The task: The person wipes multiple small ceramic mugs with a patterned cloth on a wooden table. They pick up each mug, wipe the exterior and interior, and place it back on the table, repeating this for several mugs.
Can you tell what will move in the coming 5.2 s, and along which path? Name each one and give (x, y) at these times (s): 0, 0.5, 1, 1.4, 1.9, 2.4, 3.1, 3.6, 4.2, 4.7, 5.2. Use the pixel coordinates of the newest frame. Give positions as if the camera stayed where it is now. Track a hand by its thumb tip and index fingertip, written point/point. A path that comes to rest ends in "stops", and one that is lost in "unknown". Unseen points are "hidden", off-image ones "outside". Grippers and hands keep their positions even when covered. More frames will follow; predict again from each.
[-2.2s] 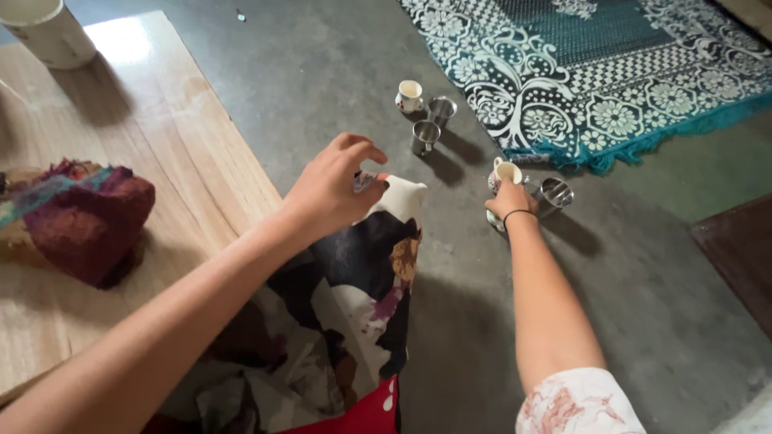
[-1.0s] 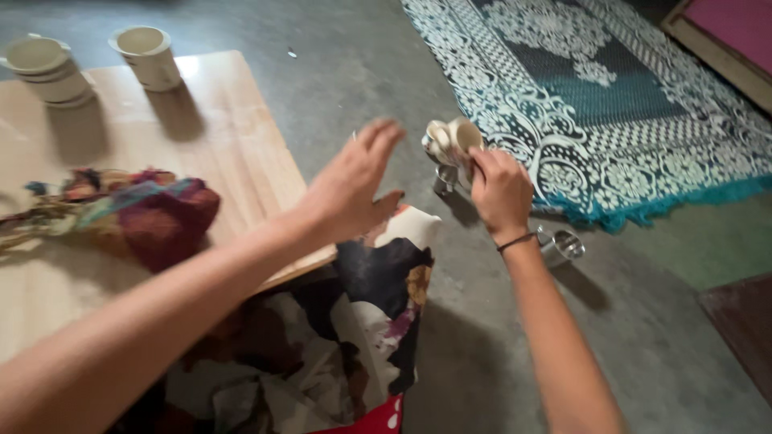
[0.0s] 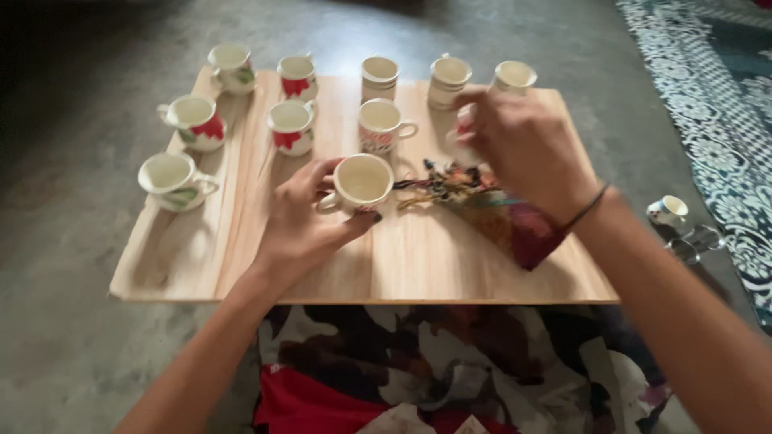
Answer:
cream mug with red and black floral pattern: (362, 184) (350, 192) (340, 183) (326, 159) (341, 163) (331, 170) (362, 169) (351, 152) (336, 161) (355, 177) (332, 172)
cream mug with red flower and green leaves: (466, 135) (481, 146) (433, 109) stops
multicoloured patterned cloth: (501, 217) (501, 217) (444, 185) (423, 159) (363, 203) (347, 158) (412, 206) (425, 146) (410, 179) (408, 177) (384, 174)
left hand: (378, 213)/(358, 159) (361, 225)/(343, 166) (357, 212)/(336, 149) (337, 171)/(325, 133) (369, 201)/(320, 116) (325, 147)/(339, 134) (396, 204)/(356, 116) (387, 186)/(346, 112) (379, 193)/(329, 124) (398, 217)/(348, 109) (301, 118)/(340, 134)
right hand: (463, 138)/(457, 108) (478, 144)/(480, 117) (434, 209)/(438, 152) (418, 151)/(421, 125) (378, 117)/(343, 113) (331, 218)/(349, 126) (416, 127)/(375, 139) (440, 104)/(431, 78) (408, 183)/(377, 139) (384, 174)/(392, 143) (365, 219)/(348, 187)

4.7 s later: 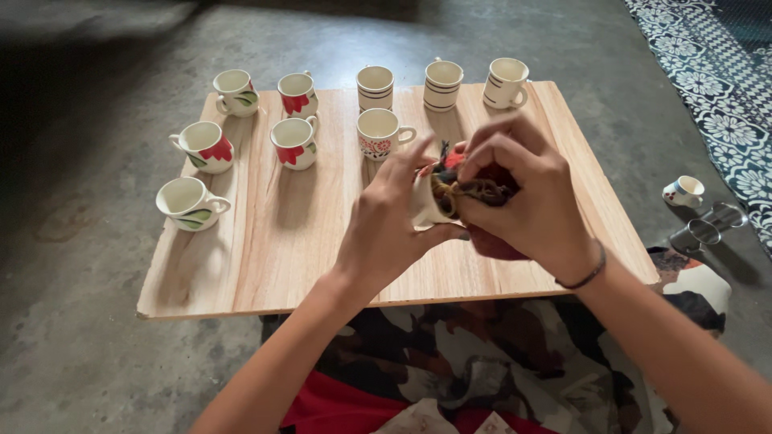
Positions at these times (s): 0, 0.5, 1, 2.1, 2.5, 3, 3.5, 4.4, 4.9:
cream mug with red and black floral pattern: (432, 199) (409, 192) (423, 187) (435, 202) (452, 191) (459, 147) (472, 177) (354, 124) (424, 154)
multicoloured patterned cloth: (485, 203) (461, 198) (483, 214) (462, 225) (492, 221) (518, 177) (519, 216) (530, 207) (486, 141)
left hand: (470, 240)/(431, 136) (389, 143)/(418, 157) (385, 136)/(414, 158) (398, 118)/(406, 189) (415, 180)/(433, 156) (404, 99)/(449, 146) (467, 145)/(458, 147) (386, 139)/(355, 97) (446, 152)/(440, 144)
right hand: (460, 198)/(471, 170) (437, 239)/(426, 208) (460, 218)/(484, 183) (451, 235)/(448, 225) (478, 205)/(486, 181) (497, 179)/(517, 162) (498, 203)/(520, 185) (561, 187)/(540, 171) (473, 189)/(513, 149)

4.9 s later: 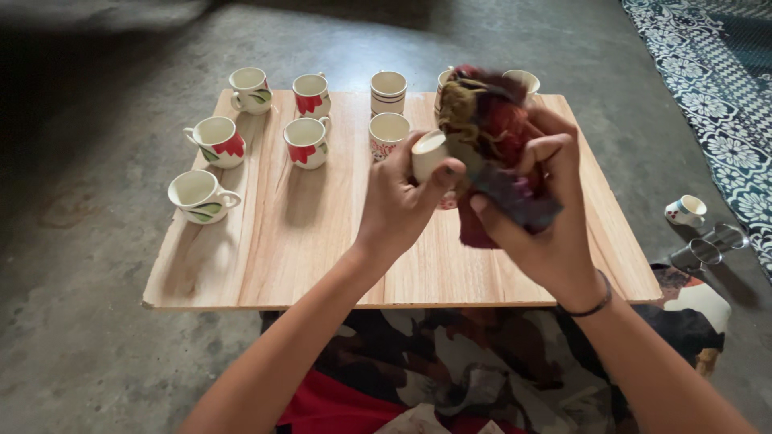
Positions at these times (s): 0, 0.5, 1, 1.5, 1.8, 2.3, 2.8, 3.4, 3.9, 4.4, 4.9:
cream mug with red and black floral pattern: (433, 160) (463, 149) (447, 164) (455, 155) (413, 157) (353, 204) (340, 191) (334, 191) (315, 194) stops
multicoloured patterned cloth: (495, 151) (513, 132) (486, 144) (483, 137) (504, 176) (444, 180) (409, 220) (537, 222) (366, 227) (445, 227) (356, 232)
left hand: (455, 160)/(448, 151) (453, 167)/(449, 122) (426, 140)/(446, 130) (430, 129)/(442, 101) (392, 151)/(397, 122) (338, 199)/(342, 170) (305, 197)/(325, 163) (292, 192)/(323, 162) (259, 192)/(299, 164) (267, 195)/(298, 166) (284, 190)/(296, 164)
right hand: (480, 197)/(520, 160) (517, 151)/(510, 88) (480, 178)/(487, 109) (474, 174)/(459, 141) (500, 186)/(493, 151) (447, 185)/(431, 157) (427, 237)/(394, 220) (539, 223)/(517, 199) (373, 242)/(350, 211) (439, 264)/(438, 227) (357, 266)/(355, 225)

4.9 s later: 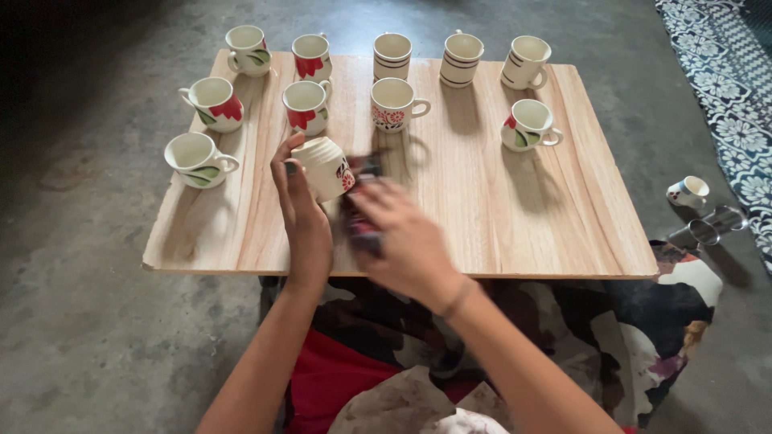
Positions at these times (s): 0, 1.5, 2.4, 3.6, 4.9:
cream mug with red and black floral pattern: (324, 169) (342, 182) (338, 180) (445, 169) (501, 138)
multicoloured patterned cloth: (364, 211) (473, 229) (569, 224) (473, 218) (540, 131)
left hand: (290, 164)/(302, 136) (319, 176)/(335, 153) (316, 175)/(328, 151) (422, 141)/(357, 49) (424, 70)/(438, 75)
right hand: (364, 247)/(363, 204) (526, 182)/(536, 148) (568, 240)/(567, 206) (486, 133)/(451, 113) (469, 175)/(535, 71)

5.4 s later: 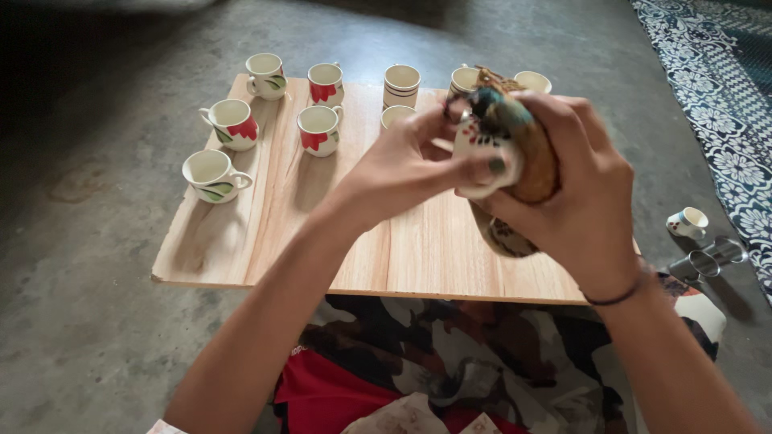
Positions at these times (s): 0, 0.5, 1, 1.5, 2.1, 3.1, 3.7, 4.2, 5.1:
cream mug with red and black floral pattern: (482, 157) (481, 185) (469, 172) (480, 202) (458, 189) (461, 186) (441, 190) (443, 207) (341, 202)
multicoloured patterned cloth: (521, 157) (515, 179) (498, 219) (516, 261) (491, 194) (489, 239) (493, 241) (493, 249) (541, 256)
left hand: (498, 176)/(489, 132) (502, 205)/(431, 66) (477, 191)/(380, 65) (471, 254)/(500, 143) (477, 186)/(363, 84) (482, 224)/(447, 150) (477, 215)/(403, 102) (470, 230)/(410, 114) (364, 212)/(269, 145)
right hand: (463, 192)/(515, 99) (478, 219)/(497, 132) (506, 207)/(497, 128) (509, 160)/(481, 164) (494, 201)/(485, 151) (505, 184)/(499, 145) (484, 216)/(483, 180) (482, 198)/(480, 176) (552, 255)/(555, 222)

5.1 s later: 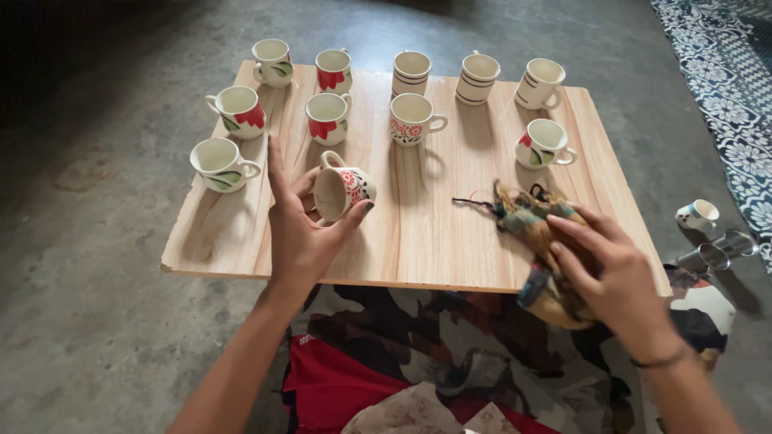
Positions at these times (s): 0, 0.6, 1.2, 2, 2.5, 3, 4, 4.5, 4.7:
cream mug with red and black floral pattern: (343, 193) (333, 181) (331, 183) (389, 182) (417, 175) (420, 176) (398, 185) stops
cream mug with red flower and green leaves: (543, 143) (543, 143) (543, 143) (543, 143) (543, 143) (543, 143) (529, 143) (526, 104) (521, 103)
multicoloured patterned cloth: (545, 247) (429, 209) (428, 301) (490, 241) (488, 241) (490, 240) (598, 218) (541, 200) (514, 202)
left hand: (365, 202)/(269, 134) (350, 190)/(263, 136) (353, 192)/(257, 137) (411, 203)/(329, 117) (454, 190)/(370, 97) (413, 205)/(408, 151) (529, 162)/(518, 108) (546, 132)/(519, 70) (536, 134)/(510, 74)
right hand: (557, 246)/(560, 213) (418, 225)/(435, 182) (468, 320)/(434, 310) (515, 236)/(499, 222) (514, 236)/(497, 223) (516, 237)/(499, 222) (648, 205)/(660, 167) (550, 179)/(550, 159) (506, 172)/(503, 156)

